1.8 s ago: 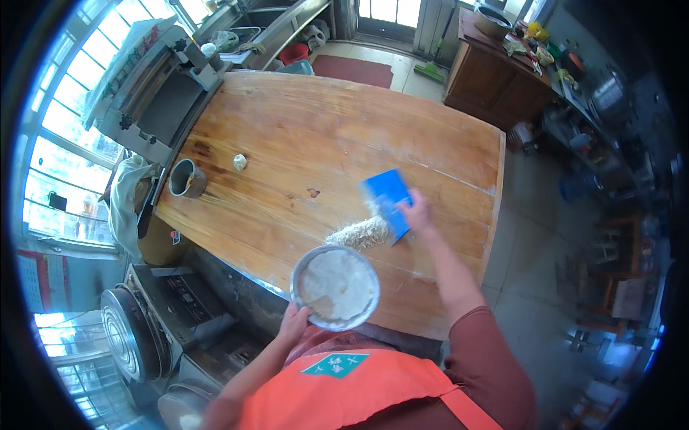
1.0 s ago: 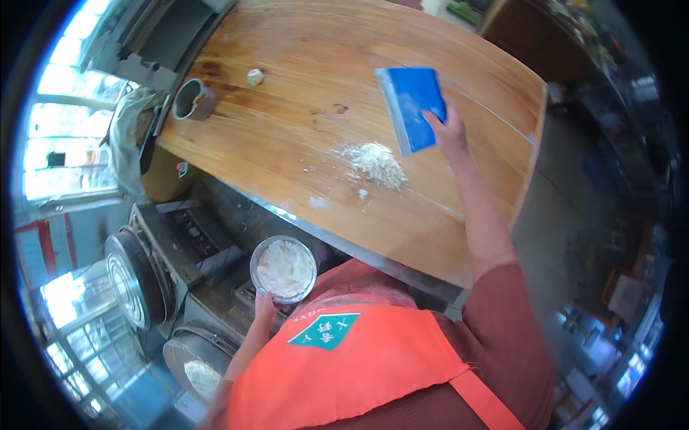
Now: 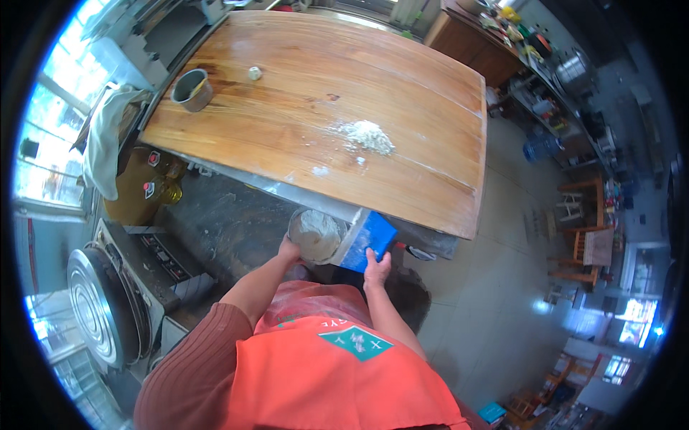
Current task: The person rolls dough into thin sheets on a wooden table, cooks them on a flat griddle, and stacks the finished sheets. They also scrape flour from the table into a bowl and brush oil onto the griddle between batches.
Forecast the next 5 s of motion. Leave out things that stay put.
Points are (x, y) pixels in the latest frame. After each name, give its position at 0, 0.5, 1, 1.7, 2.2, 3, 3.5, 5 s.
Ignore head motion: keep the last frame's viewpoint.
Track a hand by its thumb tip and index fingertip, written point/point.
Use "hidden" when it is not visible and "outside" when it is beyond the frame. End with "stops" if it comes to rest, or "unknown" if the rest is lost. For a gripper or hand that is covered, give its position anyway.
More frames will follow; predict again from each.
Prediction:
blue dough scraper: (365, 242) (292, 231) (462, 193) (394, 172) (394, 172) (410, 143) (468, 263) (472, 141)
metal flour bowl: (317, 234) (270, 222) (272, 241) (277, 248) (268, 237) (270, 233) (271, 230) (275, 247)
large wooden tabletop board: (339, 107) (339, 107) (339, 107) (337, 112) (341, 118) (333, 120) stops
left hand: (303, 243)/(296, 232) (262, 236)/(257, 226) (261, 261)/(259, 251) (272, 274)/(264, 259) (260, 263)/(253, 248) (252, 259)/(254, 247) (257, 252)/(255, 253) (267, 255)/(267, 256)
right hand: (368, 249)/(374, 251) (301, 238)/(312, 231) (468, 198)/(471, 201) (466, 205)/(470, 219) (459, 219)/(470, 229) (414, 163)/(419, 158) (469, 266)/(470, 273) (476, 140)/(484, 147)

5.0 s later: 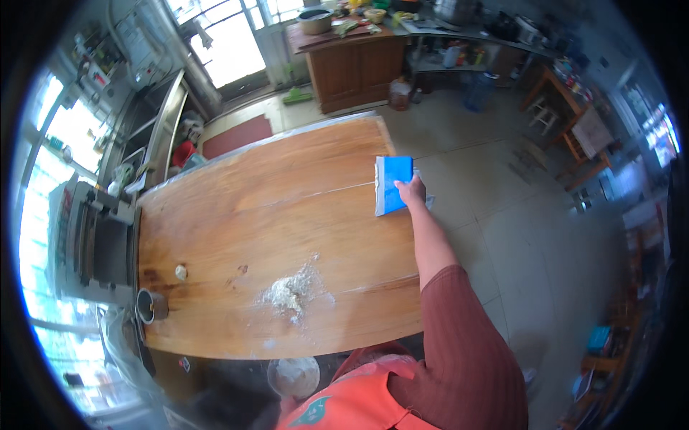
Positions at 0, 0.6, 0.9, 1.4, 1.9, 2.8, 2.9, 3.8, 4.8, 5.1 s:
blue dough scraper: (393, 184) (299, 223) (250, 235) (203, 304) (264, 326) (325, 259) (312, 290) (309, 327) (265, 308) (395, 162)
metal flour bowl: (294, 375) (305, 370) (316, 369) (322, 366) (325, 362) (317, 357) (316, 356) (289, 368) (267, 372) (268, 372)
left hand: (290, 386)/(292, 383) (304, 384)/(301, 380) (323, 387)/(315, 383) (333, 385)/(323, 381) (333, 382)/(324, 379) (318, 374)/(310, 371) (315, 374)/(306, 370) (293, 384)/(284, 379) (274, 386)/(269, 380) (278, 388)/(272, 382)
right hand: (394, 182)/(409, 178) (299, 221)/(303, 208) (246, 232)/(249, 219) (200, 301)/(196, 288) (261, 319)/(253, 328) (324, 258)/(325, 247) (311, 288)/(310, 276) (311, 330)/(319, 316) (272, 308)/(279, 293) (388, 161)/(408, 160)

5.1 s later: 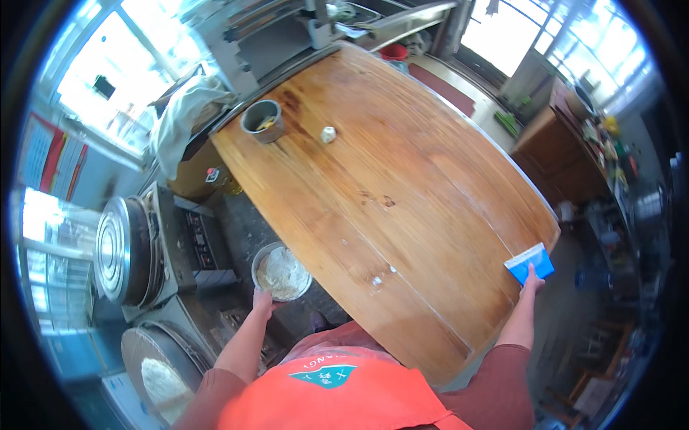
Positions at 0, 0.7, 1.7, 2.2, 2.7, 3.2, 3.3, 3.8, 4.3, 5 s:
blue dough scraper: (530, 264) (274, 218) (324, 207) (318, 185) (333, 169) (334, 175) (331, 178) (320, 180) (342, 164) (440, 222)
metal flour bowl: (282, 272) (261, 248) (311, 217) stops
left hand: (270, 289)/(270, 278) (253, 266)/(253, 256) (283, 196)/(277, 178) (286, 171)/(294, 174) (316, 225)/(318, 202) (306, 222)/(307, 213) (303, 217)/(306, 203) (314, 197)/(295, 156) (319, 235)/(331, 203) (329, 227)/(336, 223)
right hand: (530, 260)/(535, 273) (274, 223)/(292, 207) (336, 205)/(342, 203) (329, 178)/(334, 177) (345, 167)/(351, 170) (345, 175)/(352, 176) (342, 177)/(349, 178) (332, 180)/(337, 181) (357, 166)/(357, 168) (451, 217)/(465, 223)

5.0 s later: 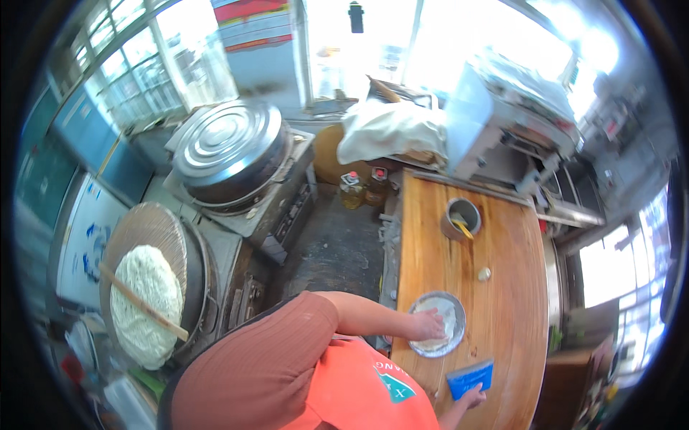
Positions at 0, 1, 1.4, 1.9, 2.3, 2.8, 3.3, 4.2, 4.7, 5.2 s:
long wooden turning stick: (143, 302) (137, 292) (202, 152) (348, 142) (329, 147) (264, 142) (269, 153) (272, 159) (275, 152) (270, 105)
round metal griddle lid: (228, 143) (228, 143) (228, 143) (226, 155) (188, 98) (171, 89) (174, 88) (180, 90) (184, 90) (220, 144)
thin round flatbread: hidden hidden hidden hidden (236, 102) (221, 99) (227, 86) (229, 100) (228, 102) hidden
left hand: (430, 335)/(435, 336) (145, 296)/(131, 301) (226, 169)/(211, 167) (299, 180)/(288, 183) (218, 61)/(209, 65) (183, 30)/(171, 43) (183, 31)/(173, 43) (201, 40)/(189, 52) (212, 46)/(201, 56) (301, 149)/(289, 158)
right hand: (481, 383)/(482, 392) (238, 219)/(237, 214) (258, 201)/(260, 204) (390, 179)/(394, 197) (387, 153)/(400, 164) (300, 153)/(309, 161) (333, 157)/(325, 152) (316, 178)/(321, 187) (313, 171)/(318, 179) (315, 135)/(319, 146)

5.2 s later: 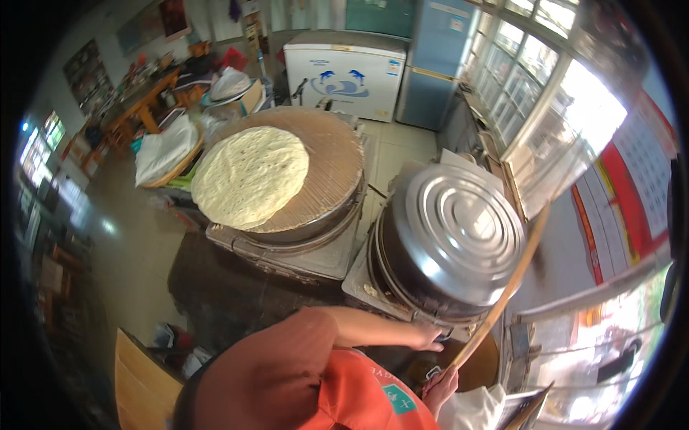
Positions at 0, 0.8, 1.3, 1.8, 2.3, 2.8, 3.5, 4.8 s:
long wooden turning stick: (506, 296) (475, 225) stops
round metal griddle lid: (452, 234) (434, 226) stops
thin round flatbread sheet: (250, 176) (250, 176) (243, 172) (247, 172) (252, 172) (257, 176) (257, 175) (319, 185)
left hand: (442, 350)/(436, 332) (212, 230)/(216, 227) (214, 205)/(219, 204) (215, 197)/(218, 199) (212, 183)/(217, 180) (221, 183)/(222, 184) (221, 181)/(222, 180) (252, 130)/(253, 128)
right hand: (457, 367)/(442, 373) (218, 219)/(218, 208) (223, 194)/(223, 196) (225, 195)/(226, 198) (223, 172)/(223, 179) (225, 183)/(225, 187) (232, 175)/(233, 176) (341, 162)/(336, 165)

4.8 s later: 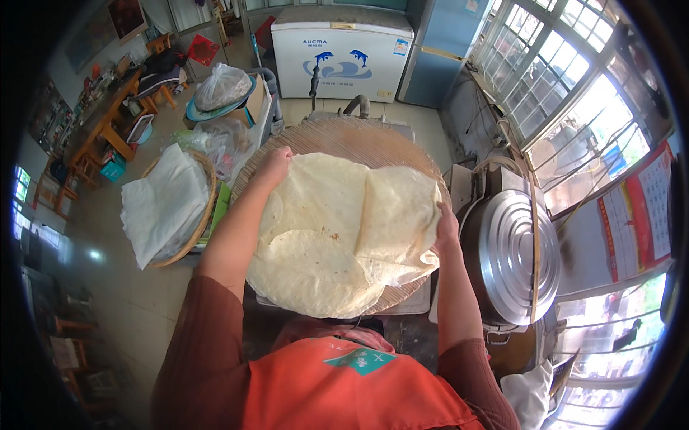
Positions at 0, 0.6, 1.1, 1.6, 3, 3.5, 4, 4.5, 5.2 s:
thin round flatbread sheet: (396, 224) (445, 294) (524, 262) (327, 212) (318, 234) stops
thin round flatbread sheet: (310, 210) (324, 233) (324, 234) (324, 234) hidden hidden hidden hidden hidden
thin round flatbread sheet: hidden hidden hidden hidden hidden hidden (384, 253) (406, 235) (497, 139)
left hand: (291, 159)/(290, 154) (317, 213)/(311, 184) (300, 299)/(307, 263) (257, 248)/(243, 236) (239, 228)/(234, 234) (231, 239)/(231, 240) (238, 235)/(232, 226) (254, 244)/(236, 230) (331, 303)/(329, 269)
right hand: (432, 203)/(422, 204) (501, 309)/(497, 300) (537, 276)/(547, 262) (386, 258)/(388, 247) (393, 238)/(395, 241) (387, 227)/(395, 228) (391, 223)/(386, 228) (436, 217)/(435, 226) (472, 129)/(466, 130)

